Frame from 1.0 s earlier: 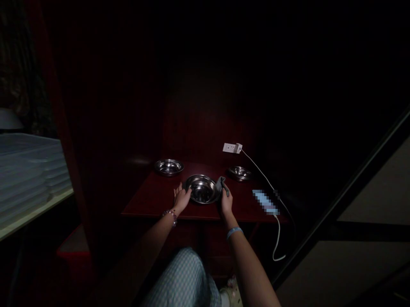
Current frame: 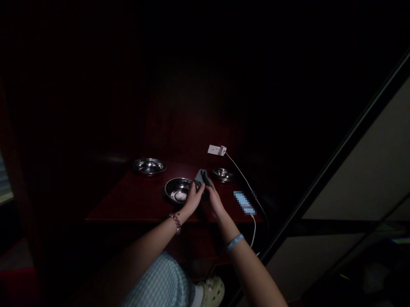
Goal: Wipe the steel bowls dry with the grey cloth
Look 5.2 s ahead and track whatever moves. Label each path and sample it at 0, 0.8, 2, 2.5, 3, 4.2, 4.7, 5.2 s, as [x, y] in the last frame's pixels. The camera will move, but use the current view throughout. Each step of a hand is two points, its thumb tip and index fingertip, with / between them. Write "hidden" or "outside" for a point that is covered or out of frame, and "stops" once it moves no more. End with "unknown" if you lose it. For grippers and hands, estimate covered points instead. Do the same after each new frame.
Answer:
grey cloth: [202, 180] [213, 206] stops
left hand: [204, 184]/[204, 181] [211, 213]/[222, 205] [201, 216]/[205, 209] [204, 210]/[201, 213] [198, 205]/[195, 209] [194, 207]/[194, 204] unknown
right hand: [206, 185]/[203, 179] [229, 198]/[225, 190] [228, 210]/[221, 202] [234, 215]/[228, 212] unknown

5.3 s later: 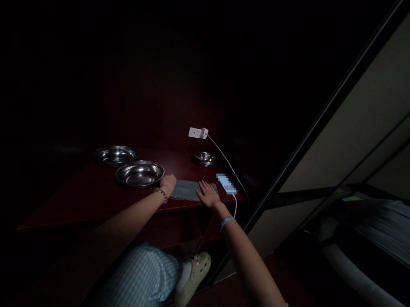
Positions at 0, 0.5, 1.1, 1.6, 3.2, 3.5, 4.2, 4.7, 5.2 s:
left hand: [173, 180]/[172, 180] [197, 190]/[196, 182] [189, 190]/[183, 180] [198, 188]/[198, 181] [188, 192]/[188, 185] [183, 182]/[188, 183] [184, 193]/[187, 185] [186, 194]/[185, 184] [185, 186]/[189, 178]
right hand: [196, 189]/[199, 182] [198, 190]/[198, 179] [199, 188]/[201, 181] [198, 187]/[200, 180] [211, 186]/[214, 185] [223, 184]/[224, 179] [188, 189]/[184, 179] [184, 192]/[179, 184] [196, 181]/[197, 174]

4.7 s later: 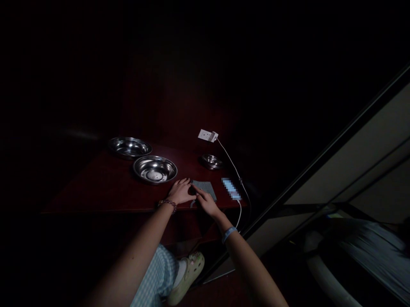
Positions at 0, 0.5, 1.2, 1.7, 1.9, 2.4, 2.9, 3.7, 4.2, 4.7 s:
round steel bowl: [155, 169] [155, 169] [155, 169] [155, 169] [155, 169] [155, 169] [155, 169] [158, 170] [172, 174] [172, 175]
grey cloth: [203, 190] [201, 193] [202, 193] [206, 195] [204, 195] [201, 193] [196, 188] [194, 184] [197, 177] [194, 175]
left hand: [195, 195]/[193, 185] [196, 187]/[198, 180] [199, 196]/[199, 181] [205, 190]/[205, 181] [204, 191]/[203, 183] [202, 190]/[204, 183] [150, 167]/[147, 149] [144, 168]/[146, 164] [157, 169]/[160, 163] [156, 169]/[160, 161]
right hand: [195, 193]/[190, 184] [205, 183]/[205, 177] [212, 181]/[211, 176] [209, 183]/[206, 178] [205, 188]/[204, 180] [206, 187]/[206, 180] [203, 183]/[203, 175] [184, 186]/[187, 179] [205, 172]/[193, 167] unknown

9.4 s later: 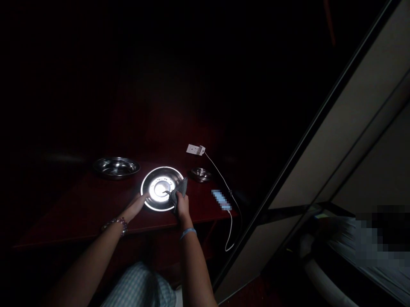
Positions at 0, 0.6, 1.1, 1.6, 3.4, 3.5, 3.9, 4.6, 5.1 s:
round steel bowl: [162, 188] [161, 189] [160, 189] [159, 187] [159, 194] [159, 194] [166, 197] [171, 171] [167, 176]
grey cloth: [179, 190] [178, 191] [178, 191] [178, 190] [179, 195] [178, 194] [183, 187] [186, 175] [183, 177]
left hand: [150, 190]/[152, 191] [150, 192]/[151, 194] [148, 192]/[149, 196] [147, 191]/[148, 196] [150, 202]/[151, 198] [149, 202]/[150, 199] [150, 197]/[155, 194] [166, 174]/[161, 169] [157, 178]/[159, 171]
right hand: [176, 191]/[172, 193] [176, 192]/[172, 194] [176, 192]/[171, 195] [175, 193]/[171, 196] [176, 197]/[172, 202] [177, 196]/[173, 202] [180, 188]/[180, 194] [182, 174]/[180, 177] [180, 176]/[177, 180]

